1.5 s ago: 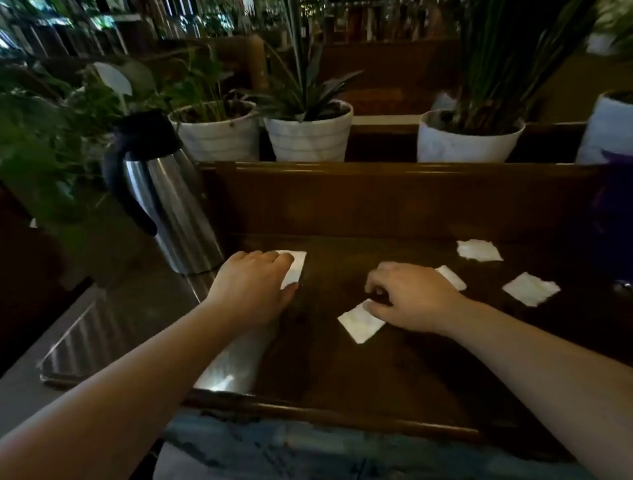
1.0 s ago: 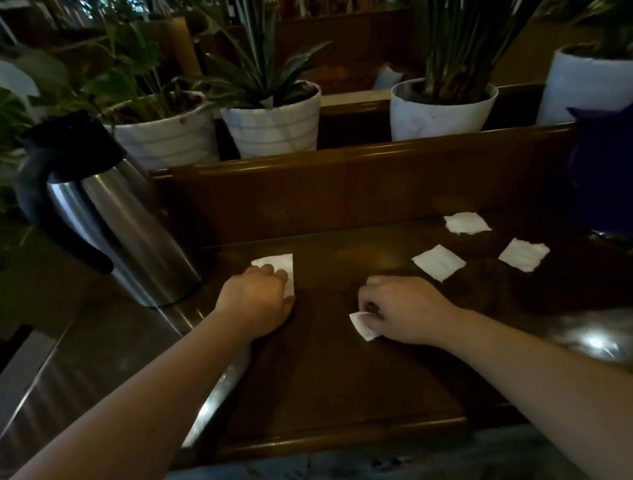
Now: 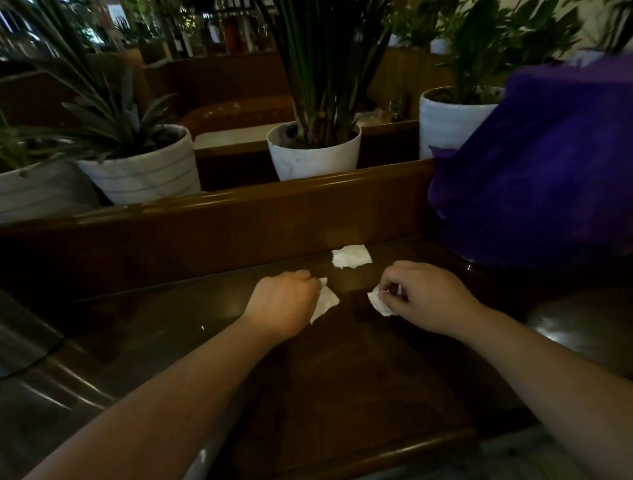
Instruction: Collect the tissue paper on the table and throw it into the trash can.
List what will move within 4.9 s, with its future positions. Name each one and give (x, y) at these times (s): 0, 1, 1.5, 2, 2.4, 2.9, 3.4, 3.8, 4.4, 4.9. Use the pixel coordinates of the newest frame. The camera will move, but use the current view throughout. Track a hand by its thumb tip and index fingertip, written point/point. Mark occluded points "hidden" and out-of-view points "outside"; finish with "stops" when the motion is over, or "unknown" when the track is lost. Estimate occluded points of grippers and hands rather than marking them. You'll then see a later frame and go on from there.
white tissue piece: (324, 300) (348, 247) hidden hidden hidden hidden hidden hidden hidden hidden
white tissue piece: (394, 286) (395, 285) (418, 259) (433, 255) (456, 276) (584, 450) outside outside outside outside
white tissue piece: (351, 256) (351, 256) (361, 252) (371, 253) (407, 271) (507, 388) outside outside outside outside
left hand: (320, 290)/(319, 288) (347, 248)/(341, 246) (362, 257)/(355, 251) (366, 257)/(367, 249) (402, 276)/(405, 264) (496, 398)/(491, 391) outside outside outside outside
right hand: (376, 296)/(379, 295) (387, 296)/(387, 278) (414, 259)/(411, 260) (429, 255)/(429, 257) (455, 274)/(457, 275) (591, 453)/(597, 456) outside outside outside outside

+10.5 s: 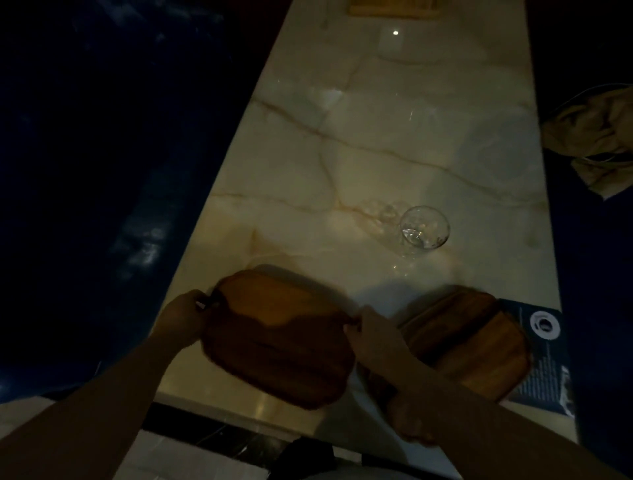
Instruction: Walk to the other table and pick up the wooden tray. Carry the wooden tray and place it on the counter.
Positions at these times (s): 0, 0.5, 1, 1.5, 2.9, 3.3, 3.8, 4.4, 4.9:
plain brown wooden tray: (280, 337) (375, 333) (438, 357) (437, 358) (344, 353) outside hidden hidden hidden
dark-striped wooden tray: (450, 361) (450, 361) (450, 361) (447, 371) (349, 365) outside hidden hidden hidden
left hand: (219, 304)/(210, 305) (299, 307)/(287, 324) (378, 375)/(369, 383) (385, 397)/(378, 410) (239, 393)/(247, 371) outside unknown
right hand: (346, 321)/(356, 318) (443, 306)/(446, 303) (491, 299)/(491, 293) (487, 304)/(490, 282) (423, 315)/(406, 303) outside unknown

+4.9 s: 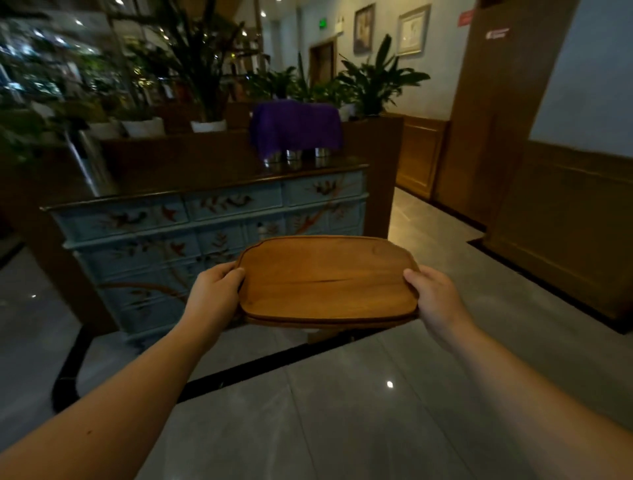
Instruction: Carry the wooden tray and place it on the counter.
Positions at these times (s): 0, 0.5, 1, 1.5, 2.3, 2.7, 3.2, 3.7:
plain brown wooden tray: (327, 279) (239, 200) (240, 170) (211, 163) (199, 158) stops
dark-striped wooden tray: (327, 287) (240, 207) (241, 175) (212, 167) (200, 161) stops
left hand: (239, 265)/(255, 269) (176, 195)/(186, 193) (192, 168)/(200, 174) (173, 163)/(179, 168) (171, 158)/(171, 162) (172, 163)/(173, 166) (173, 165)/(173, 168) (174, 158)/(170, 159)
right hand: (405, 264)/(389, 274) (296, 190)/(287, 199) (278, 162)/(271, 166) (241, 155)/(237, 160) (222, 152)/(224, 155) (219, 154)/(224, 158) (220, 157)/(225, 159) (212, 152)/(217, 146)

